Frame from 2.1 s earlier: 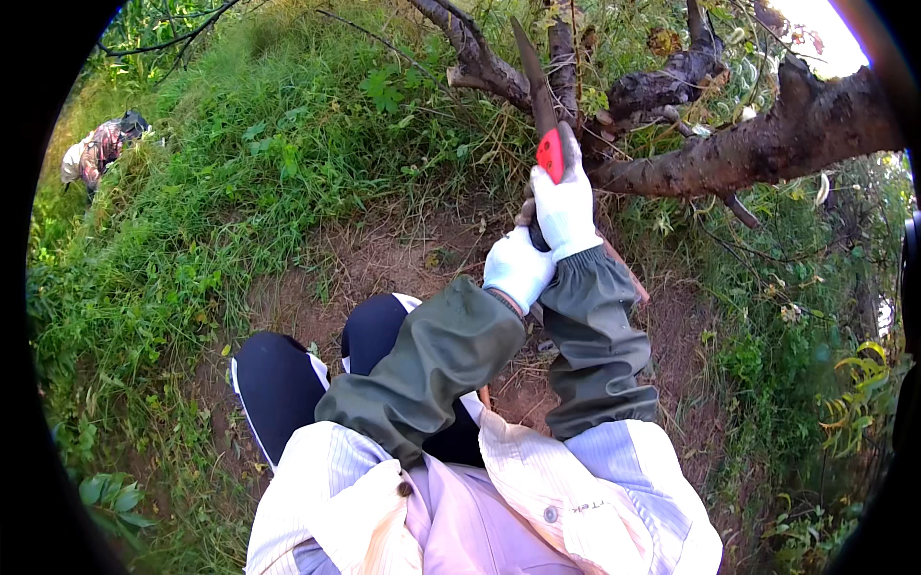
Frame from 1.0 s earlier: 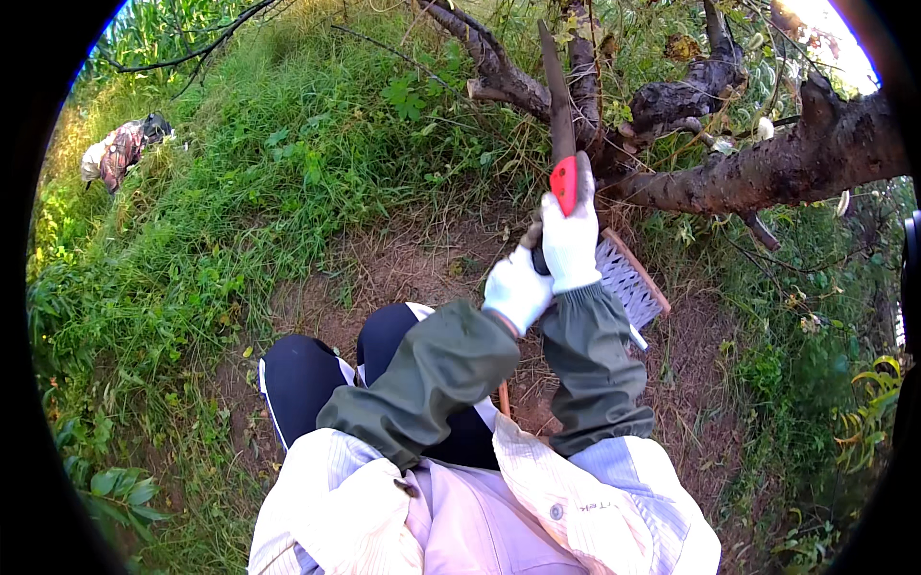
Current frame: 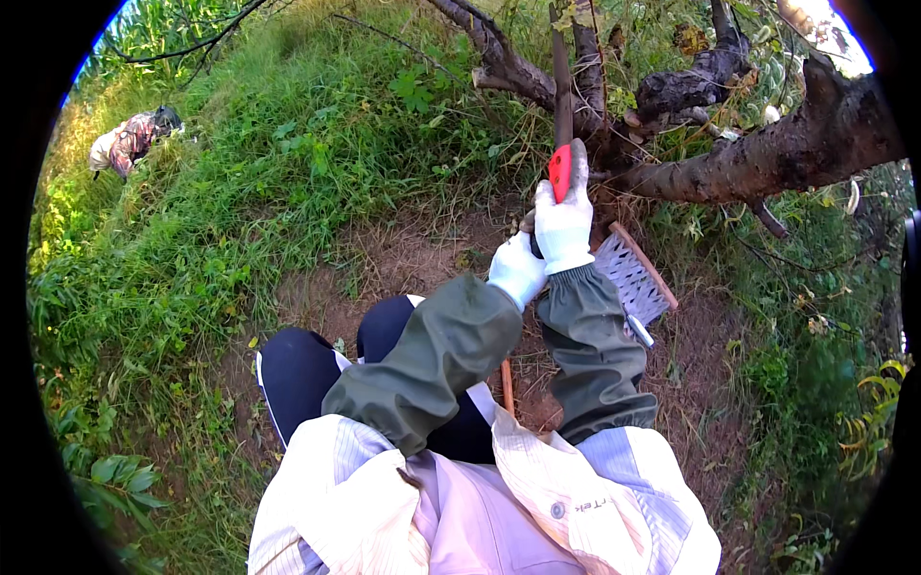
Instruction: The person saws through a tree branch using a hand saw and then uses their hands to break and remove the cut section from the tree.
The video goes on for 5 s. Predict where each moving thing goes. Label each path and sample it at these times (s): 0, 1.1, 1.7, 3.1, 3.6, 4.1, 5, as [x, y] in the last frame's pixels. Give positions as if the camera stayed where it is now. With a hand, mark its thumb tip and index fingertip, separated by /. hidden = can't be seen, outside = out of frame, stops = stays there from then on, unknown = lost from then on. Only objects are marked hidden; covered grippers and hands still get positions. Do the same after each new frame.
hand saw with red and black handle: [561, 151] [555, 150] [568, 137] [567, 216] [568, 246] [559, 271] [549, 217]
left hand: [552, 260]/[533, 240] [563, 262]/[540, 242] [563, 252]/[544, 230] [563, 321]/[545, 304] [559, 347]/[543, 324] [549, 364]/[535, 329] [549, 321]/[535, 297]
right hand: [548, 198]/[581, 159] [548, 181]/[577, 142] [558, 161]/[578, 121] [555, 232]/[582, 185] [556, 258]/[588, 207] [544, 286]/[579, 237] [545, 243]/[577, 196]

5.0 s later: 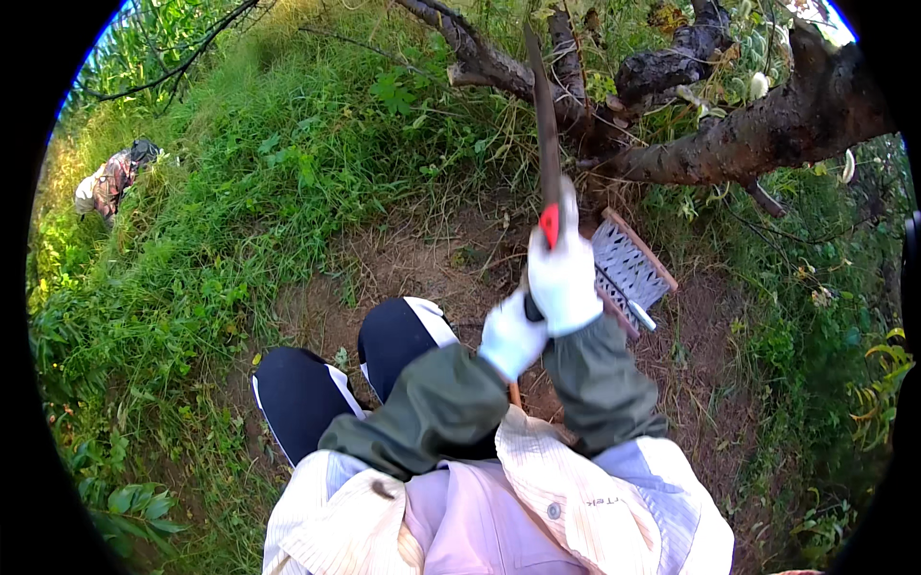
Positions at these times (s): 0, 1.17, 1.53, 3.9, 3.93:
hand saw with red and black handle: [550, 204] [536, 199] [532, 265] [530, 240] [535, 213]
left hand: [556, 312]/[541, 287] [525, 285]/[515, 270] [512, 328]/[507, 315] [525, 302]/[511, 290] [526, 291]/[511, 277]
right hand: [548, 232]/[578, 180] [524, 242]/[560, 196] [521, 289]/[555, 248] [521, 255]/[553, 211] [522, 235]/[552, 191]

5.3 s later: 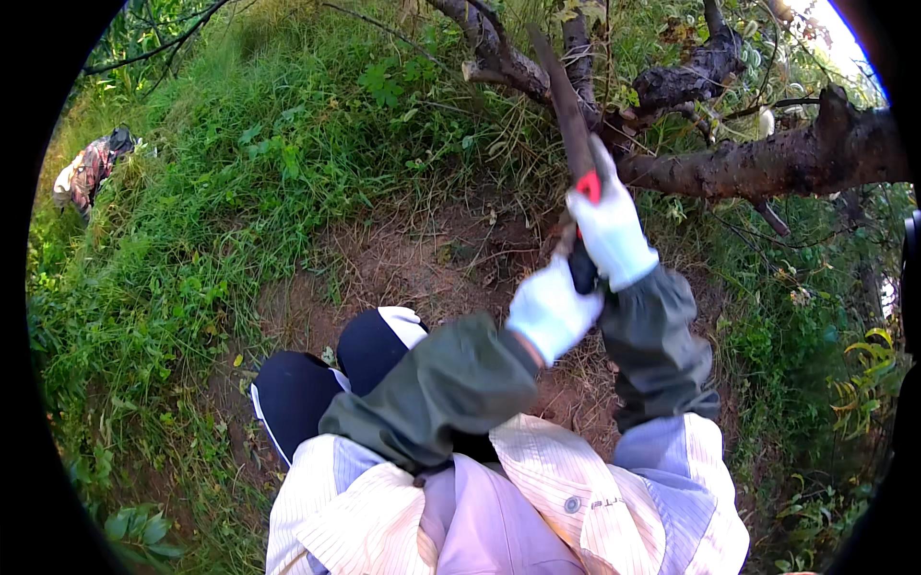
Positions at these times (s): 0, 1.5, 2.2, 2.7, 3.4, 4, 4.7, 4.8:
hand saw with red and black handle: [586, 174] [564, 223] [548, 119] [554, 121] [566, 221] [552, 118] [555, 154] [548, 238]
left hand: [605, 291]/[561, 238] [571, 333]/[537, 272] [555, 216]/[527, 201] [565, 225]/[536, 213] [563, 333]/[533, 275] [570, 242]/[540, 229] [559, 261]/[529, 239] [551, 341]/[520, 300]
right hand: [576, 198]/[595, 141] [559, 247]/[584, 189] [536, 142]/[561, 104] [544, 146]/[566, 99] [554, 247]/[587, 192] [554, 163]/[576, 119] [544, 183]/[569, 133] [540, 264]/[573, 207]

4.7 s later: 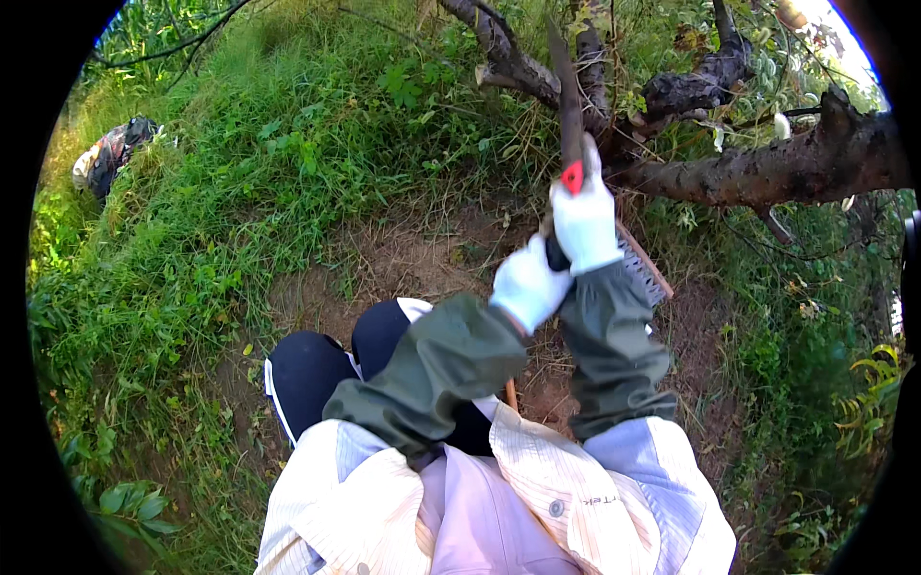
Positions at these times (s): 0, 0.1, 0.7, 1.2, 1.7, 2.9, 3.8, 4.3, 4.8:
hand saw with red and black handle: [573, 162] [563, 243] [562, 218] [573, 156] [570, 107] [579, 328] [558, 431] [566, 414] [560, 408]
left hand: [573, 267]/[545, 244] [561, 345]/[533, 303] [565, 325]/[535, 279] [582, 258]/[557, 224] [585, 198]/[558, 191] [423, 262]/[401, 222] outside [311, 113]/[312, 91] [422, 12]/outside
right hand: [561, 190]/[588, 143] [553, 268]/[587, 214] [552, 240]/[583, 185] [567, 178]/[588, 132] [564, 127]/[583, 91] [565, 359]/[580, 332] [554, 453]/[563, 436] [553, 439]/[561, 426] [554, 435]/[559, 423]

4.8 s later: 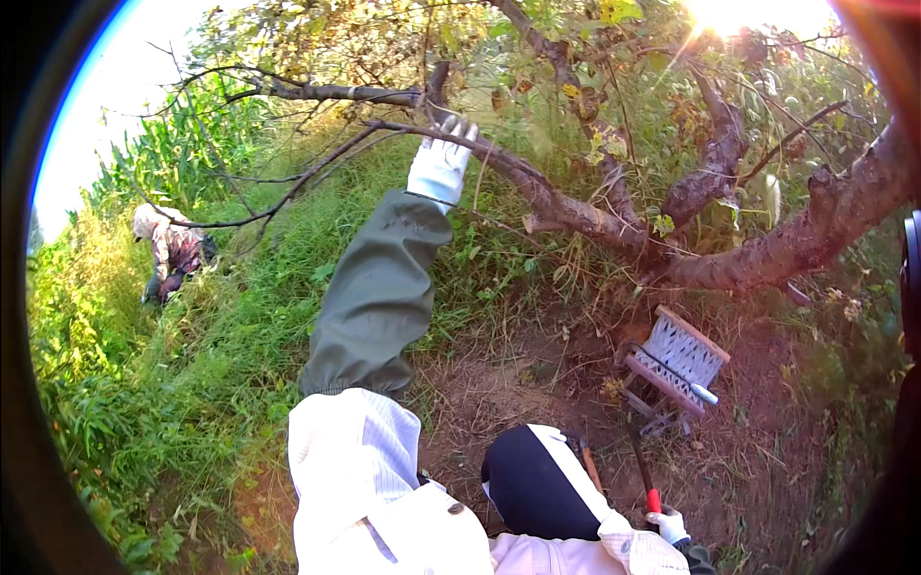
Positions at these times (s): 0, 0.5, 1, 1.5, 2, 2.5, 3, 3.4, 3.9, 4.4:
hand saw with red and black handle: [651, 490] [642, 510] [663, 498] [757, 428] [663, 347] [641, 379] [648, 370] [657, 291] [652, 269] [688, 330]
left hand: [459, 165]/[471, 127] [488, 152]/[485, 137] [427, 310]/[425, 268] [412, 360]/[389, 341] [575, 382]/[562, 364] [652, 416]/[652, 401] [657, 387]/[663, 390] [613, 335]/[622, 334] [579, 346]/[574, 344] [564, 343]/[562, 340]
right hand: [648, 516]/[651, 504] [634, 537]/[640, 537] [667, 537]/[675, 522] [729, 513]/[735, 475] [641, 411]/[658, 386] [619, 441]/[635, 415] [634, 446]/[655, 408] [665, 365]/[689, 323] [665, 339]/[693, 293] [695, 405]/[725, 356]

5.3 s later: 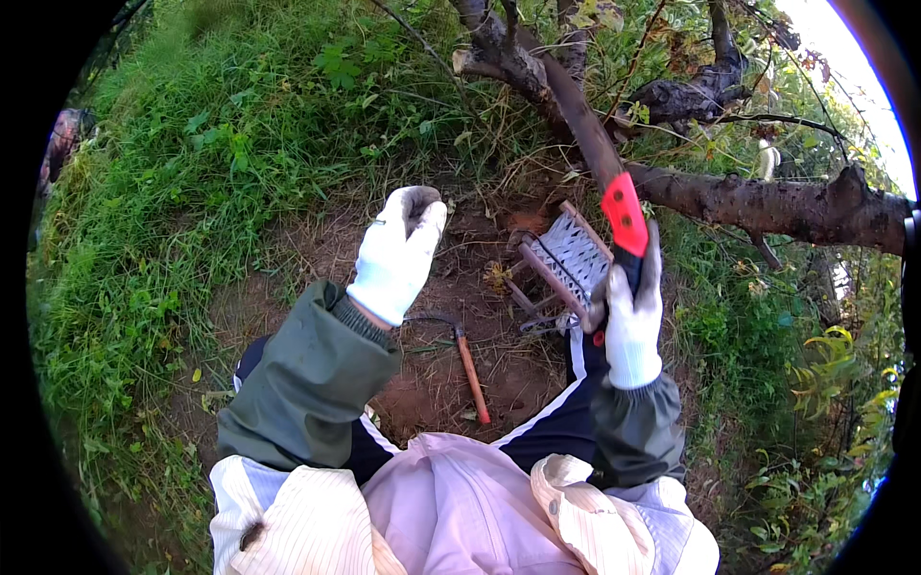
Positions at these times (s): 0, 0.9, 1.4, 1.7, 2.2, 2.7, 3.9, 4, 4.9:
hand saw with red and black handle: [617, 187] [626, 197] [649, 235] [606, 109] [615, 110] [611, 113] [676, 199] [662, 168] [655, 184]
left hand: [434, 211]/[434, 199] [456, 225]/[454, 214] [456, 236]/[452, 223] [467, 218]/[456, 209] [463, 219]/[451, 212] [445, 214]/[435, 209] [434, 239]/[429, 222] [447, 239]/[441, 223] [415, 239]/[414, 222]
right hand: [615, 272]/[652, 232] [623, 285]/[660, 241] [648, 323]/[681, 276] [611, 172]/[631, 145] [624, 172]/[640, 146] [618, 175]/[636, 143] [684, 253]/[692, 211] [674, 232]/[683, 192] [661, 259]/[673, 211]

